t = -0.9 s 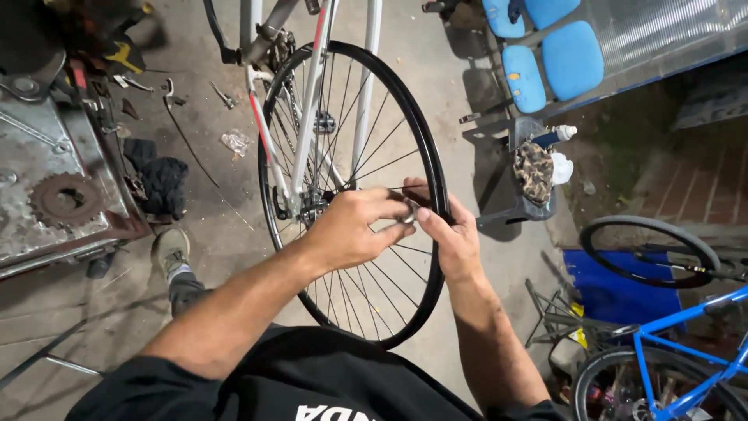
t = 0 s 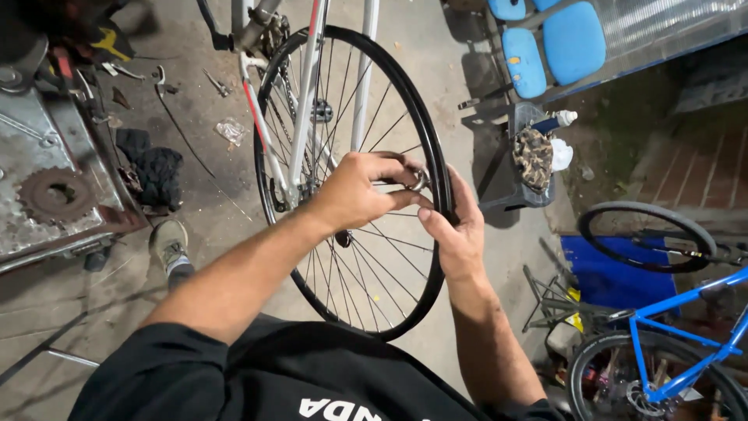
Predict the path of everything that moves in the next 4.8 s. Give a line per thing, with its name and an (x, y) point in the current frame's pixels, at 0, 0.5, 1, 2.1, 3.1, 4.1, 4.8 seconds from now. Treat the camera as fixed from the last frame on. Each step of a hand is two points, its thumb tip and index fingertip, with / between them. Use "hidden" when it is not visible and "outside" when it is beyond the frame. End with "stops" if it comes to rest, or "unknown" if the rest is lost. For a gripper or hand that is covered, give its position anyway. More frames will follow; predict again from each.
small round metal spoke wrench: (417, 179) (413, 180) (415, 182) (413, 178) (413, 186) (408, 160) (410, 158)
left hand: (416, 202)/(415, 185) (421, 198)/(414, 179) (411, 191)/(420, 183) (421, 194)/(421, 166) (422, 167)/(422, 181) (404, 174)/(401, 159) (407, 166)/(409, 152)
right hand: (418, 212)/(442, 168) (423, 211)/(439, 167) (418, 213)/(439, 164) (423, 207)/(450, 163) (421, 211)/(448, 176) (417, 207)/(419, 161) (414, 215)/(425, 142)

